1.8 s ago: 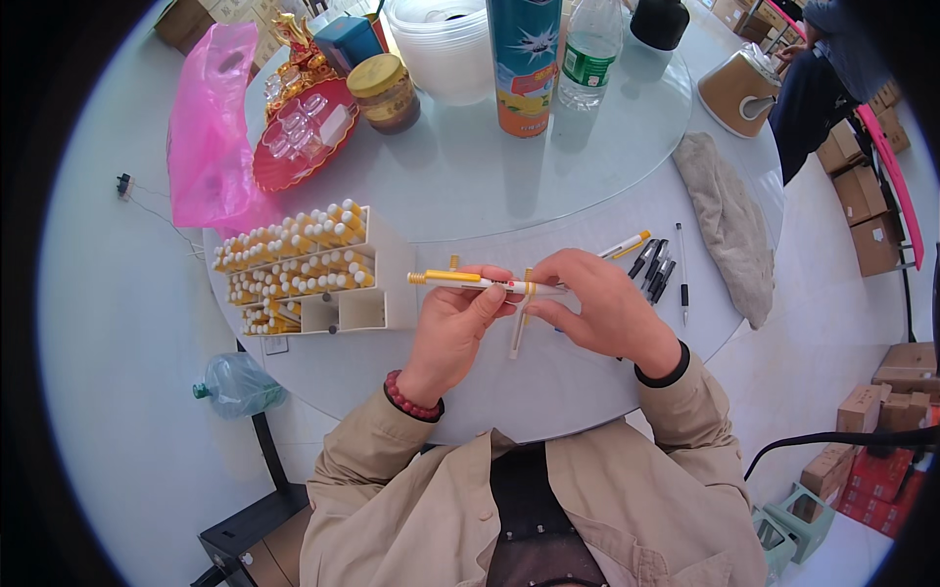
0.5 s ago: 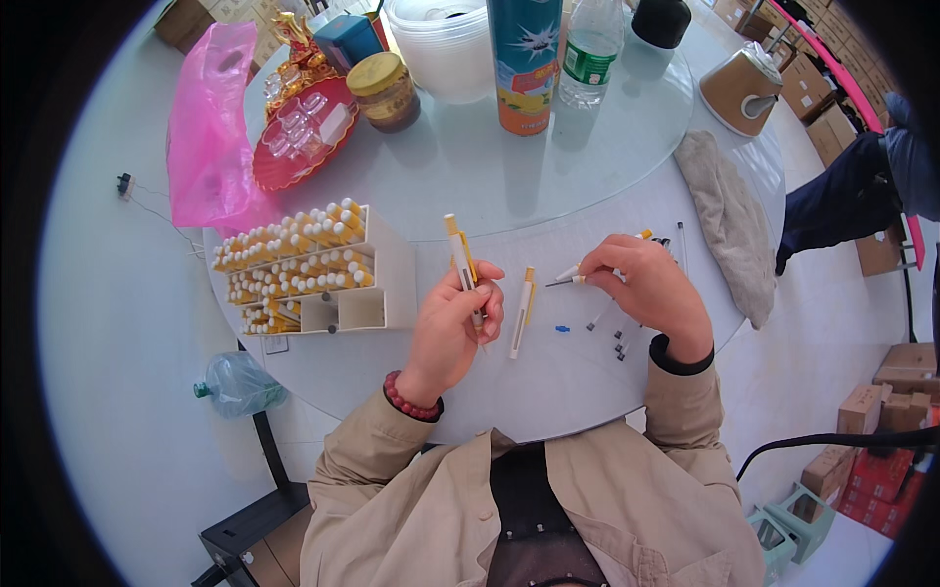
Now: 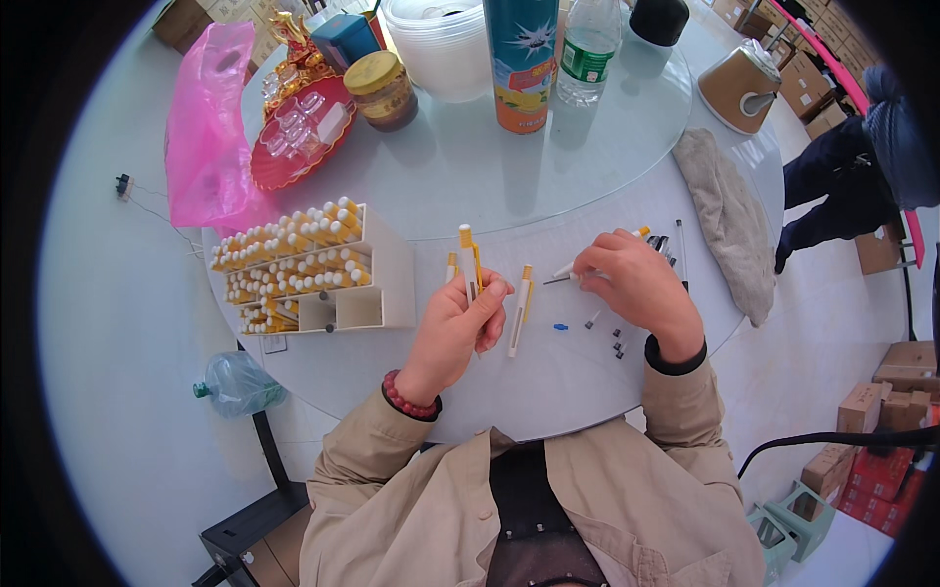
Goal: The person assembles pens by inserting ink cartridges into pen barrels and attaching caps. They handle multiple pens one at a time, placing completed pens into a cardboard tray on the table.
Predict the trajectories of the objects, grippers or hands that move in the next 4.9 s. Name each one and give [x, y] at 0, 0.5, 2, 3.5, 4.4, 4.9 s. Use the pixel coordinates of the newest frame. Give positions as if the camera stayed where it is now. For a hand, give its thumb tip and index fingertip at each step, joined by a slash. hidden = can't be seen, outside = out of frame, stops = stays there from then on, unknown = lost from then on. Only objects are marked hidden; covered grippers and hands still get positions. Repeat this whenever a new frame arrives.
yellow and white pen: [473, 273] [489, 282] [471, 276] [449, 270] [443, 266] [440, 264]
yellow and white pen barrel: [520, 311] [520, 311] [520, 311] [520, 311] [518, 294] [494, 278]
small blue pen part: [560, 326] [560, 326] [532, 299] [505, 275] [563, 212] [542, 257]
white pen tip with ink cartridge: [560, 280] [563, 283] [570, 261] [556, 292] [579, 254] [565, 283]
left hand: [497, 281]/[505, 293] [522, 307]/[523, 306] [515, 300]/[524, 297] [488, 273]/[500, 265] [507, 309]/[499, 274] [476, 272]/[487, 252]
right hand: [586, 284]/[585, 273] [585, 279]/[580, 276] [580, 272]/[582, 261] [565, 305]/[561, 287] [580, 268]/[575, 258] [569, 294]/[567, 285]

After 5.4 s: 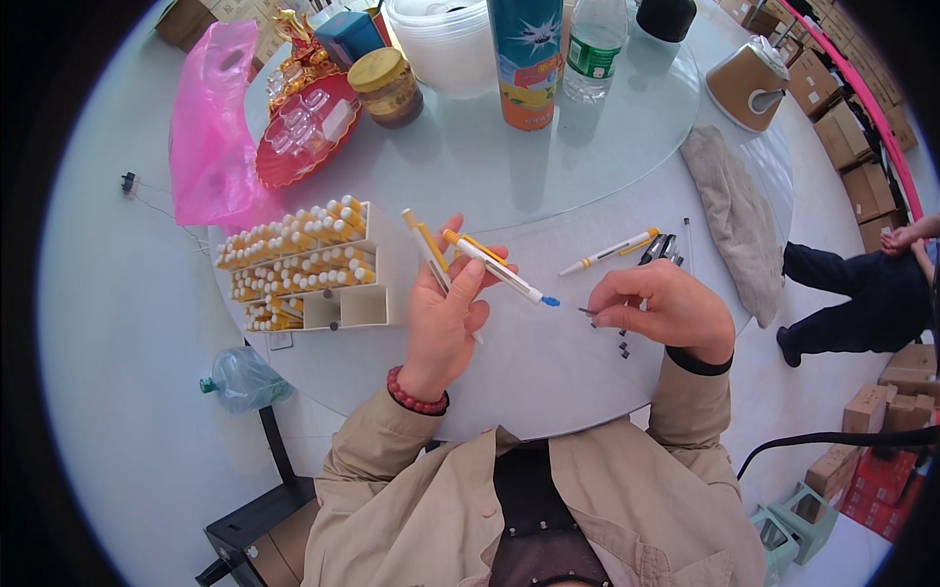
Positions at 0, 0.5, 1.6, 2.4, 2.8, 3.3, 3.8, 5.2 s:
white pen tip with ink cartridge: [590, 311] [589, 311] [566, 294] [562, 281] [575, 284] [573, 285] [569, 282] [565, 282]
left hand: [471, 261]/[458, 220] [469, 260]/[441, 213] [493, 276]/[483, 237] [486, 274]/[481, 245] [488, 274]/[481, 247] [483, 273]/[478, 245] [476, 270]/[473, 242] [473, 269]/[470, 241]
right hand: [602, 323]/[599, 312] [601, 322]/[597, 312] [565, 303]/[553, 269] [565, 292]/[548, 260] [562, 294]/[553, 252] [558, 290]/[554, 268] [555, 296]/[557, 268] [552, 287]/[561, 273]

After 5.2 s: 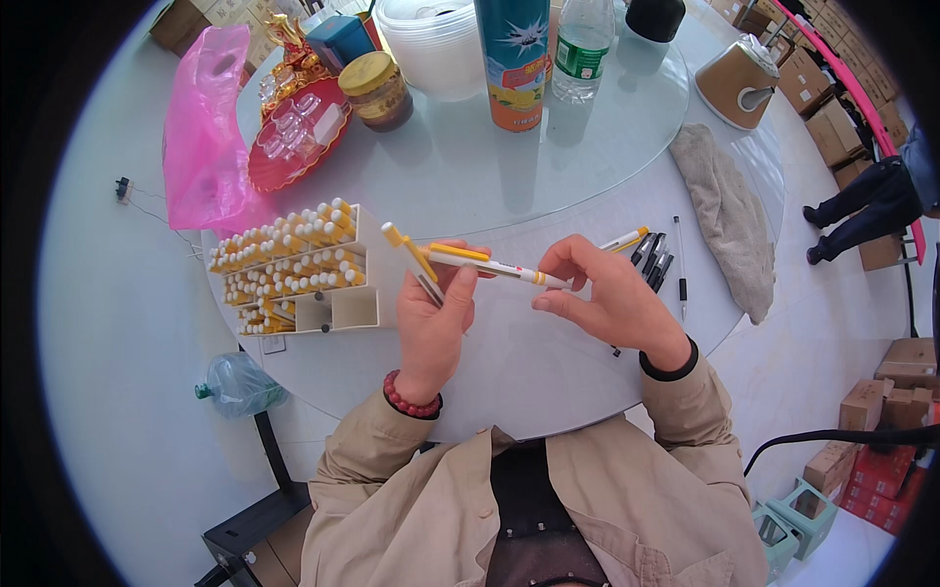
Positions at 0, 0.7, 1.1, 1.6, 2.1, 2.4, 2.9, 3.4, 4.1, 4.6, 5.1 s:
left hand: [463, 270]/[459, 243] [462, 270]/[459, 242] [466, 269]/[459, 243] [481, 277]/[471, 247] [480, 276]/[469, 252] [484, 277]/[471, 258] [481, 278]/[471, 259] [481, 278]/[472, 260] [483, 279]/[475, 259] [484, 279]/[478, 260] [473, 272]/[482, 254]
right hand: [541, 287]/[550, 273] [540, 292]/[546, 276] [535, 302]/[553, 280] [534, 306]/[549, 293] [532, 300]/[548, 290] [529, 313]/[548, 294] [531, 298]/[545, 293] [531, 307]/[540, 288] [529, 307]/[541, 304] [530, 310]/[545, 301] [530, 311]/[542, 310]

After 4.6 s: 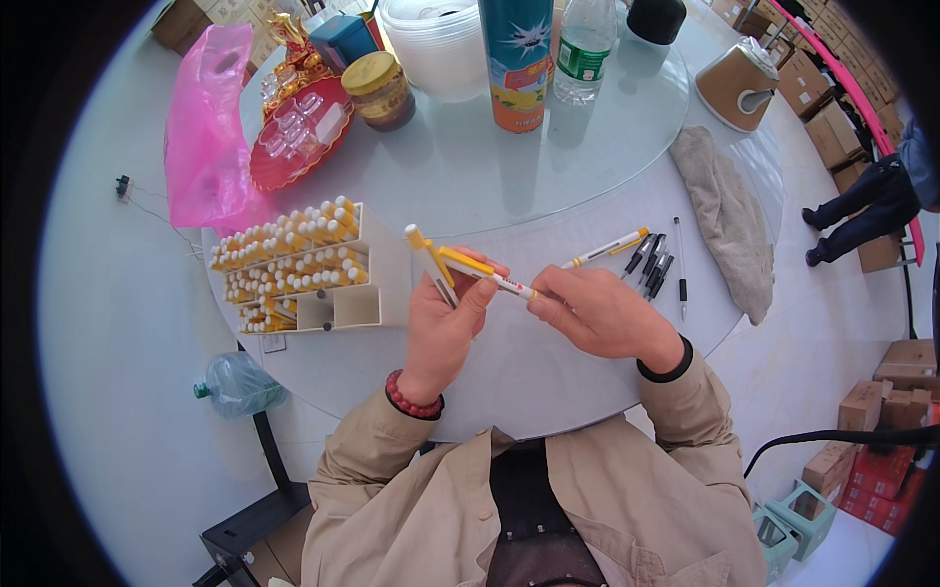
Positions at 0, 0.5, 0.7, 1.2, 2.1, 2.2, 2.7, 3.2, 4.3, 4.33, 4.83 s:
yellow and white pen: [435, 269] [434, 269] [464, 278] [451, 308] [301, 316] [319, 312] [361, 301] stops
yellow and white pen barrel: [486, 273] [485, 270] [488, 274] [462, 281] [369, 295] stops
yellow and white pen: hidden hidden hidden hidden [444, 311] [444, 311] [444, 311] [466, 299] [551, 263] [551, 266] [284, 322]
left hand: [486, 278]/[480, 259] [475, 271]/[484, 254] [470, 267]/[507, 259] [489, 305]/[501, 284] [328, 280]/[310, 254] [329, 279]/[300, 252] [381, 331]/[372, 339] [460, 322]/[450, 278] [533, 307]/[541, 297] [535, 313]/[542, 300] [321, 326]/[274, 299]
right hand: [532, 310]/[546, 300] [532, 310]/[543, 309] [532, 315]/[543, 314] [544, 273]/[557, 281] [539, 276]/[557, 278] [539, 275]/[559, 278] [538, 273]/[559, 275] [536, 276]/[556, 278] [552, 225]/[558, 230] [549, 234]/[554, 235] [544, 245]/[542, 255]

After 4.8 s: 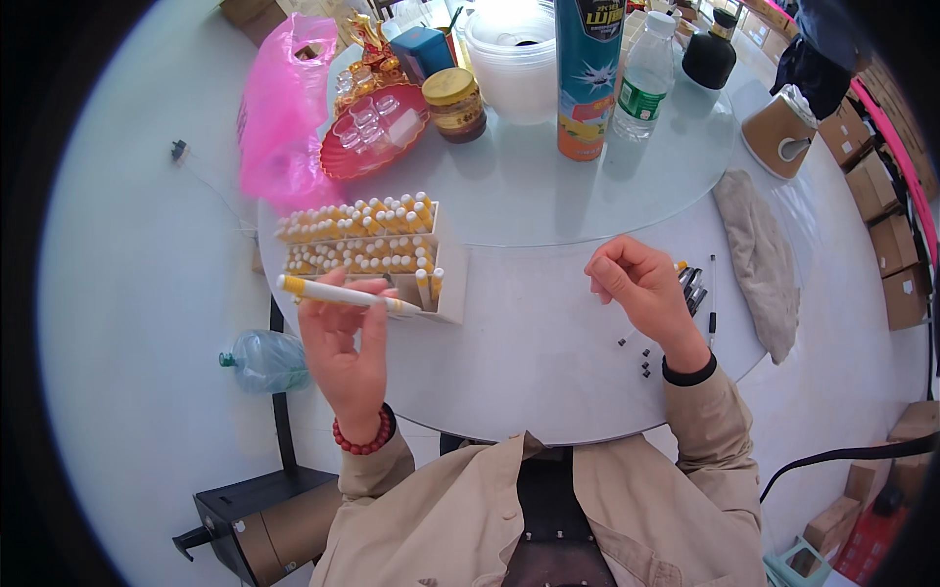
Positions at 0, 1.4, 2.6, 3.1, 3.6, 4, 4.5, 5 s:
yellow and white pen: [347, 296] [402, 286] stops
yellow and white pen: hidden [640, 279] [582, 307] [588, 308] [587, 311] [593, 308] stops
left hand: [382, 307]/[342, 274] [361, 306]/[353, 295] [554, 316]/[550, 307] [553, 327]/[547, 311] [557, 324]/[554, 298] stops
right hand: [595, 263]/[591, 272] [647, 285]/[640, 274] [582, 313]/[580, 301] [587, 317]/[584, 303] stops

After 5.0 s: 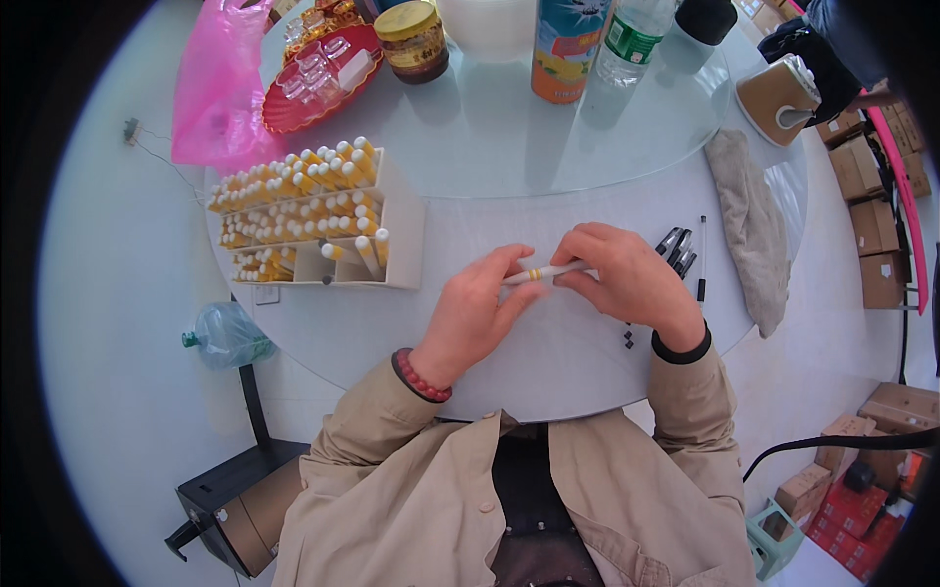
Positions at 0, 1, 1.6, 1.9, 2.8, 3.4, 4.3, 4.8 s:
yellow and white pen: [570, 267] [565, 276] [562, 276] [565, 274] [559, 278] [575, 247] [594, 243] [552, 264]
white pen tip with ink cartridge: hidden hidden hidden hidden hidden [520, 306] [501, 281] [511, 289]
left hand: [535, 284]/[529, 263] [532, 294]/[524, 277] [533, 294]/[523, 275] [529, 293]/[518, 283] [529, 279]/[522, 280] [527, 284]/[536, 303] [497, 253]/[514, 264] [507, 260]/[523, 272]
right hand: [564, 279]/[567, 262] [562, 288]/[567, 271] [564, 284]/[565, 269] [561, 286]/[562, 270] [558, 288]/[561, 272] [579, 252]/[579, 243] [584, 263]/[566, 255] [560, 266]/[549, 254]

